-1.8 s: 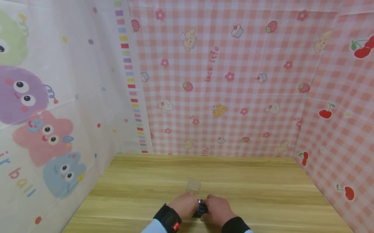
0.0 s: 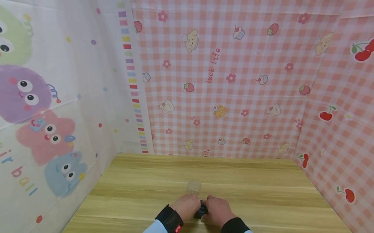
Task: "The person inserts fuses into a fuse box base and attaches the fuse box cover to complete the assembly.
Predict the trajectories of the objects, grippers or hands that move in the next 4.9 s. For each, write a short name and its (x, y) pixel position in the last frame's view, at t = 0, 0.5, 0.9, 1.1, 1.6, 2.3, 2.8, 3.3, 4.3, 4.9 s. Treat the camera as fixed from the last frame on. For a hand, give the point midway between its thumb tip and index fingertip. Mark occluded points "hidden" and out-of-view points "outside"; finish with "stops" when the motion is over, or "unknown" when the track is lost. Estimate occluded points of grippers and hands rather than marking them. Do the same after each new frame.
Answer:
left hand: (194, 206) (193, 208) (193, 209) (193, 207) (193, 208) (195, 207) (193, 208) (193, 209) (192, 203) (189, 193)

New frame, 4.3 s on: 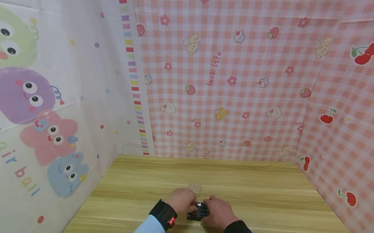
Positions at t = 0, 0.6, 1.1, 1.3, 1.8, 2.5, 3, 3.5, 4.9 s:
left hand: (193, 205) (190, 195) (190, 189) (190, 187) (193, 186) (196, 186) (196, 188) (195, 188) (191, 188)
right hand: (202, 208) (204, 207) (206, 207) (206, 207) (207, 207) (209, 208) stops

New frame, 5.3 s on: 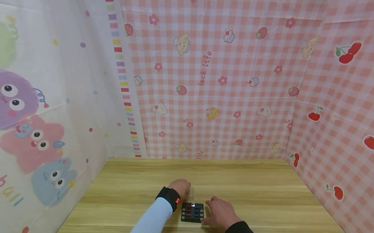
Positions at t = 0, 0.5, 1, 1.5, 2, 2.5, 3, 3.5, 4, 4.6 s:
clear plastic fuse box cover: (189, 192) (189, 192) (189, 192) (188, 193) (188, 193) (188, 193) (190, 195) (192, 197) (193, 203) (194, 208)
left hand: (185, 189) (185, 188) (186, 187) (186, 189) (185, 190) (186, 190) (188, 192) (191, 194) (192, 200) (191, 205)

